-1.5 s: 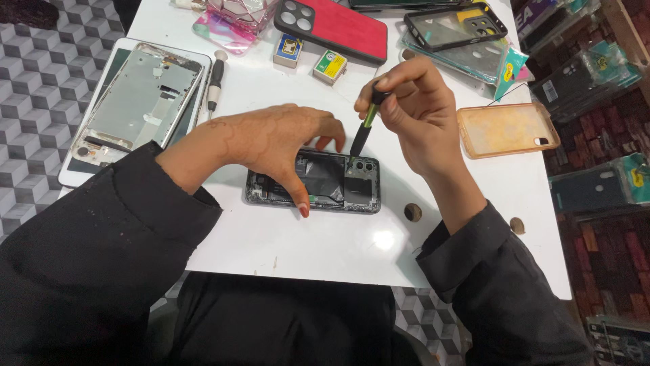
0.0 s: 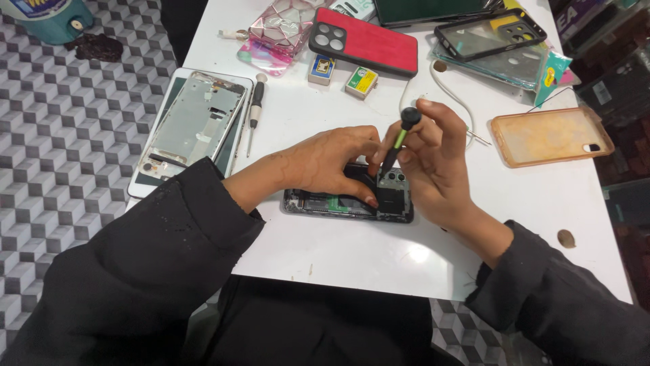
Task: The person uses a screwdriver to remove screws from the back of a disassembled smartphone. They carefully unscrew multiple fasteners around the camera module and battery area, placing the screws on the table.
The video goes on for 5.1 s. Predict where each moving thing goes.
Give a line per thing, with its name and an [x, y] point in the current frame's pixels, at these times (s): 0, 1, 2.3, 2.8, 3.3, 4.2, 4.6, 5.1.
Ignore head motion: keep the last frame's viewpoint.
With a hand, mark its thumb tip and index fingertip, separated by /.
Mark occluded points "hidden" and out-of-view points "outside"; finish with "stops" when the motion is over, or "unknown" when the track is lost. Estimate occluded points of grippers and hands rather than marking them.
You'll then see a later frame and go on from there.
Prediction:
black and green screwdriver: [397, 143] [416, 150] [416, 146] [420, 145] [424, 142] [424, 148] [425, 147] [432, 142]
left hand: [371, 205]/[367, 176] [375, 207]/[373, 173] [369, 182]/[378, 178] [369, 181]/[377, 180] [377, 195]/[377, 184] [345, 143]/[348, 143] [351, 143]/[354, 131] [389, 199]/[391, 175]
right hand: [397, 153]/[422, 110] [408, 168]/[436, 121] [402, 165]/[435, 114] [402, 165]/[439, 115] [407, 161]/[448, 115] [413, 167]/[440, 122] [415, 167]/[441, 119] [416, 163]/[452, 113]

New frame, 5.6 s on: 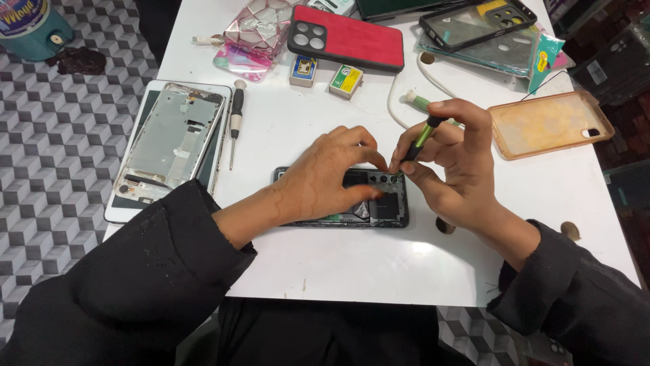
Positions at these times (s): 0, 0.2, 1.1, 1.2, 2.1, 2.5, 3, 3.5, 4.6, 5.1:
black and green screwdriver: [419, 141] [419, 143] [411, 146] [407, 147] [415, 140] [420, 138] [426, 136] [396, 177] [397, 181] [389, 190]
left hand: [375, 199]/[380, 175] [344, 133]/[349, 128] [378, 221]/[382, 189] [373, 224]/[379, 193] [378, 199]/[387, 181] [383, 203]/[389, 181] [375, 192]/[377, 186] [326, 136]/[330, 135] [325, 139]/[321, 137] [311, 127]/[303, 123]
right hand: [406, 165]/[434, 110] [407, 165]/[434, 111] [402, 158]/[434, 110] [410, 162]/[420, 123] [413, 152]/[428, 110] [417, 149]/[443, 103] [422, 152]/[457, 104] [401, 190]/[417, 145] [405, 194]/[416, 150] [386, 213]/[404, 172]

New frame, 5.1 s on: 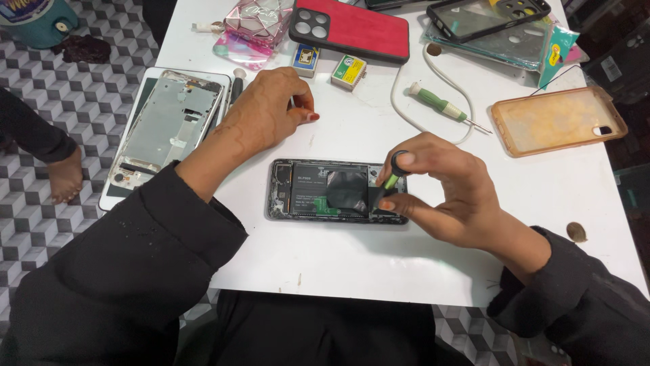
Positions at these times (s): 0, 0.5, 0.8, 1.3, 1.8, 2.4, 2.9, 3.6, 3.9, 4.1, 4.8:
black and green screwdriver: [389, 183] [393, 175] [397, 176] [405, 171] [416, 159] [393, 156] [385, 162] [396, 151] [411, 139] [434, 105] [367, 133]
opened black smartphone: [338, 191] [338, 191] [339, 195] [341, 194] [340, 194] [336, 191] [336, 191] [368, 191] [385, 190] [386, 190] [379, 201]
left hand: [313, 117]/[305, 113] [350, 141]/[353, 132] [358, 208]/[372, 191] [370, 234]/[372, 214] [373, 218]/[371, 205] [320, 117]/[323, 117] [316, 111]/[321, 108] [318, 111]/[320, 109] [325, 165]/[323, 145] [316, 193]/[334, 162] [310, 200]/[329, 168]
right hand: [386, 206]/[404, 164] [405, 184]/[418, 142] [402, 184]/[420, 144] [408, 180]/[435, 136] [412, 168]/[452, 122] [396, 169]/[418, 128] [380, 184]/[395, 134] [393, 172]/[392, 117] [409, 158]/[418, 87] [415, 125]/[468, 66] [342, 159]/[399, 87]

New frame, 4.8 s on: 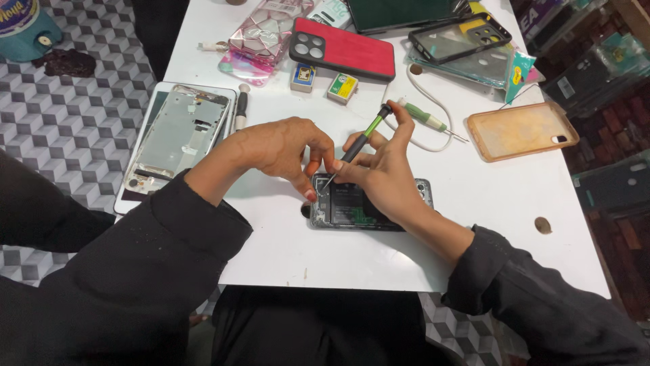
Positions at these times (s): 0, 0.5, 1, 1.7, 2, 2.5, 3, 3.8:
black and green screwdriver: [361, 141] [350, 146] [349, 149] [337, 155] [335, 159] [335, 160] [337, 158] [336, 170]
left hand: [310, 204]/[326, 174] [299, 209]/[317, 179] stops
right hand: [339, 165]/[388, 102] [328, 178]/[373, 103] [329, 182]/[370, 108] [325, 186]/[355, 115] [325, 189]/[351, 120] [325, 190]/[349, 123] [327, 186]/[353, 120] [329, 186]/[348, 144]

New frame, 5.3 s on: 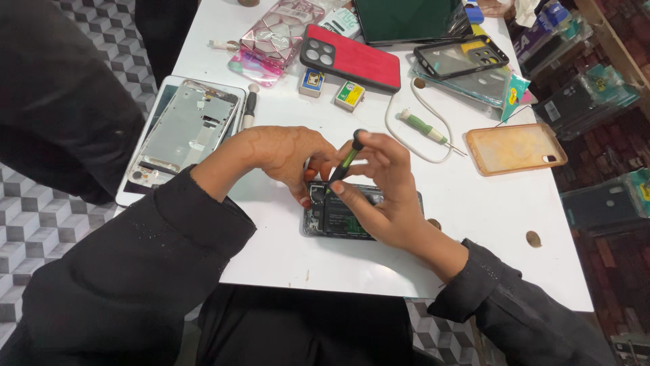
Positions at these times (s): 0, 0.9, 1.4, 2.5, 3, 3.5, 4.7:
black and green screwdriver: [344, 164] [343, 166] [344, 168] [338, 178] [344, 164] stops
right hand: [340, 187]/[363, 140] [348, 183]/[361, 138] [345, 182]/[362, 136] [339, 199]/[356, 155] [347, 185]/[367, 138] [351, 181]/[371, 145] [341, 185]/[370, 132]

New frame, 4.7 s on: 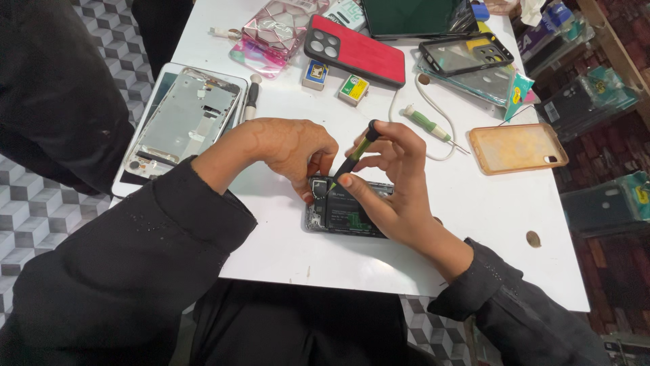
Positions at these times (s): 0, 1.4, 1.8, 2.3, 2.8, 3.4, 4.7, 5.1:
black and green screwdriver: [353, 157] [357, 161] [362, 160] [368, 156] [371, 150] [367, 148] [372, 143] [348, 173]
left hand: [303, 204]/[316, 176] [308, 204]/[321, 177] [316, 208]/[322, 188] [321, 202]/[328, 192] [325, 142]/[318, 137] [317, 132]/[307, 120] [313, 132]/[315, 120] [320, 144]/[313, 118]
right hand: [346, 180]/[378, 127] [357, 178]/[381, 128] [358, 176]/[390, 127] [362, 173]/[396, 125] [366, 166]/[399, 117] [363, 164]/[392, 116] [365, 160]/[404, 114] [346, 192]/[371, 131]

